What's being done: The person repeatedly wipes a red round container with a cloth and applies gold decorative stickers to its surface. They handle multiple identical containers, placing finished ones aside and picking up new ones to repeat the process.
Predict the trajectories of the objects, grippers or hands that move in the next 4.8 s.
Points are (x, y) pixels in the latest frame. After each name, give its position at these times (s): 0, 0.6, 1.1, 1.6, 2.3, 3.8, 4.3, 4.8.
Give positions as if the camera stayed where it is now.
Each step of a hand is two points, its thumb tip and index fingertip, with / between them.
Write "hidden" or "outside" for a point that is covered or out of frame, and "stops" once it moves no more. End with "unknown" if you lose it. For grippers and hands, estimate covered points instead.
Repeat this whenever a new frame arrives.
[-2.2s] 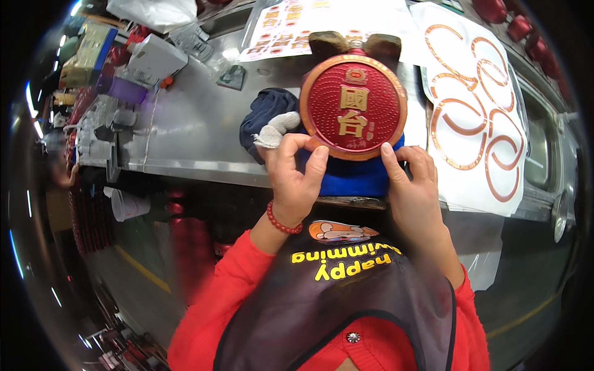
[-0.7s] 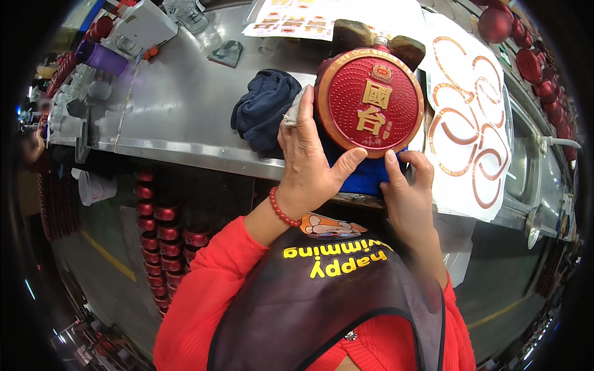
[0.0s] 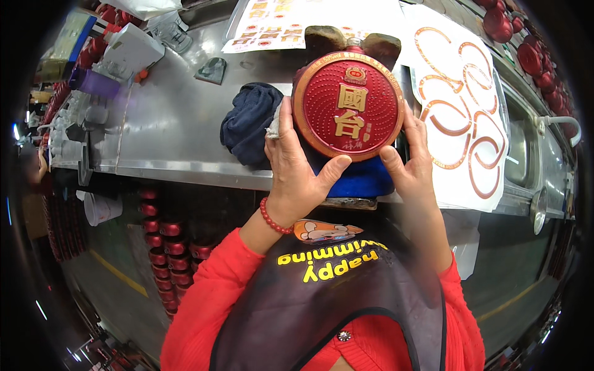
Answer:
red round container with gold decorations: (349, 106) (347, 105) (352, 106) (364, 102) (364, 102) (347, 105) (352, 104) (356, 103)
left hand: (351, 161)/(283, 101) (348, 161)/(281, 101) (372, 166)/(312, 89) (378, 144)/(348, 74) (379, 142)/(351, 73) (351, 160)/(287, 96) (343, 153)/(285, 99) (336, 155)/(307, 135)
right hand: (374, 148)/(402, 101) (384, 133)/(394, 98) (404, 129)/(391, 98) (405, 137)/(389, 109) (409, 141)/(387, 108) (375, 167)/(389, 130) (375, 178)/(378, 147) (382, 176)/(387, 145)

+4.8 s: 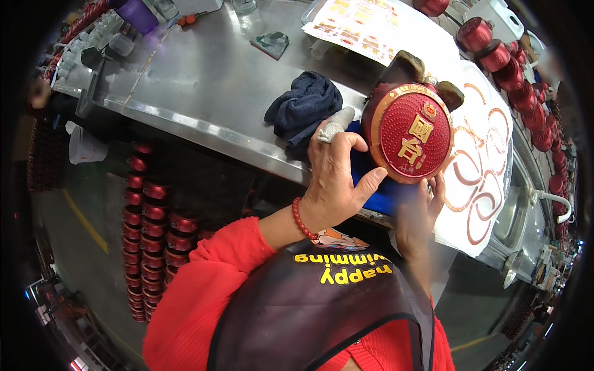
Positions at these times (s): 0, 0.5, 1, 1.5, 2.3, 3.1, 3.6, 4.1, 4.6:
left hand: (380, 170)/(361, 143) (375, 162)/(360, 145) (380, 156)/(367, 146) (386, 157)/(360, 121) (380, 153)/(358, 117) (376, 147)/(353, 107) (391, 176)/(352, 106) (393, 218)/(392, 162) (376, 216)/(381, 166)
right hand: (402, 201)/(418, 175) (403, 201)/(420, 175) (403, 200)/(420, 175) (403, 200)/(420, 175) (404, 200)/(422, 174) (403, 202)/(418, 176) (402, 201)/(417, 176) (400, 200)/(416, 175) (420, 191)/(431, 176)

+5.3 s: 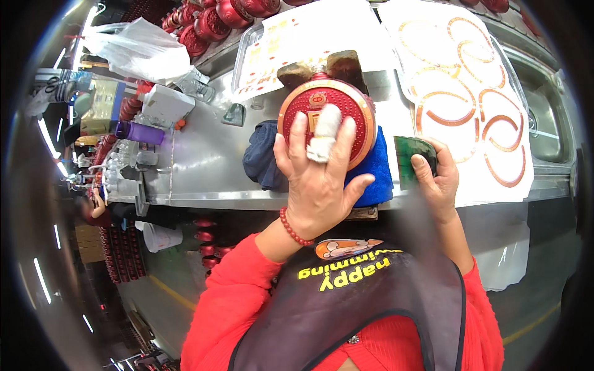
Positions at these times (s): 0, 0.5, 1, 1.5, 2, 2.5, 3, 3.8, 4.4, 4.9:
dark blue cloth: (263, 156) (263, 156) (263, 156) (263, 156) (263, 156) (263, 156) (263, 156) (277, 149) (287, 129) (292, 98)
green scraper: (413, 158) (407, 161) (409, 151) (377, 156) (311, 160) (352, 75) (376, 159) (395, 144) (398, 128) (397, 130)
left hand: (370, 176)/(348, 124) (372, 168)/(372, 123) (337, 115)/(325, 75) (322, 170)/(277, 125) (297, 165)/(281, 133) (317, 173)/(290, 133) (308, 167)/(285, 131) (275, 155)/(265, 143) (294, 146)/(291, 125) (294, 114)/(296, 94)
right hand: (412, 157)/(416, 138) (406, 163)/(410, 143) (409, 154)/(410, 134) (379, 158)/(383, 137) (326, 163)/(306, 149) (344, 62)/(347, 52) (380, 163)/(377, 142) (393, 144)/(398, 122) (396, 129)/(401, 110) (394, 130)/(400, 111)

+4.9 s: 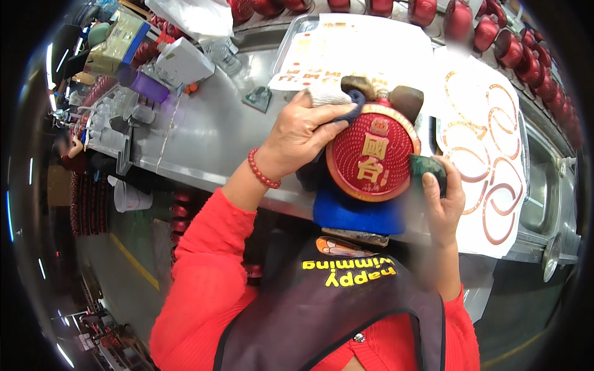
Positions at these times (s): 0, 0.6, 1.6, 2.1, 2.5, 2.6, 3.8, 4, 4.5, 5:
dark blue cloth: (345, 109) (313, 185) (349, 192) (341, 189) (350, 191) (308, 156) (311, 169) (344, 194) (307, 168) (307, 163)
left hand: (343, 126)/(353, 108) (355, 220)/(376, 201) (368, 151)/(380, 138) (353, 150)/(361, 142) (361, 168)/(369, 161) (364, 171)/(376, 165) (359, 197)/(372, 187) (344, 190)/(359, 180) (382, 185)/(389, 162) (381, 179)/(389, 154)

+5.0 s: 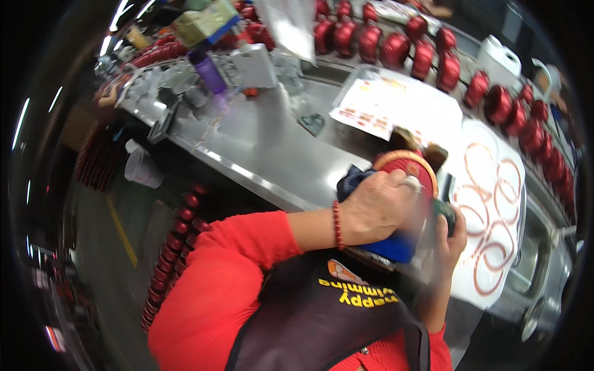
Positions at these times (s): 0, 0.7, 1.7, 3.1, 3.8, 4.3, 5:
red round container with gold decorations: (410, 176) (410, 176) (410, 176) (392, 209) (391, 194) (274, 203) (215, 206)
dark blue cloth: (353, 182) (385, 206) (324, 192) stops
green scraper: (444, 218) (429, 219) (429, 227) (456, 235) (385, 244) (417, 201) hidden
left hand: (403, 211)/(413, 193) (401, 185)/(414, 168) (377, 249)/(380, 208) (416, 186)/(410, 163) (403, 155)/(392, 142) unknown
right hand: (441, 216)/(446, 207) (434, 214)/(443, 204) (427, 224)/(438, 213) (457, 232)/(463, 217) (386, 255)/(375, 246) (397, 199)/(396, 178) (345, 215)/(322, 197)

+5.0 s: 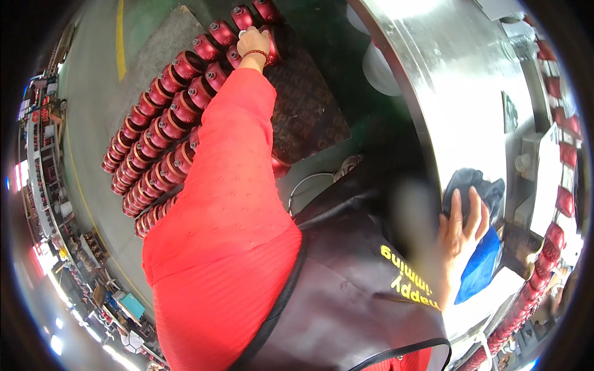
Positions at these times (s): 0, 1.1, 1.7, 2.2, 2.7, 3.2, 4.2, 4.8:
dark blue cloth: (473, 188) (473, 188) (473, 188) (473, 188) (473, 188) (465, 191) (473, 163) (473, 163)
plain red round container: hidden hidden hidden hidden hidden (548, 225) (513, 301) (495, 255)
left hand: (266, 30)/(255, 33) (257, 38)/(243, 39) (241, 52)/(233, 48) (260, 42)/(252, 39) (249, 38)/(238, 26) (430, 196)/(448, 183) (496, 311)/(539, 290) (509, 247)/(512, 221)
right hand: (450, 219)/(457, 192) (449, 216)/(458, 188) (450, 214)/(458, 187) (446, 215)/(455, 187) (543, 235)/(553, 227) (569, 201)/(568, 207) (537, 302)/(535, 295) (542, 189)/(542, 169)

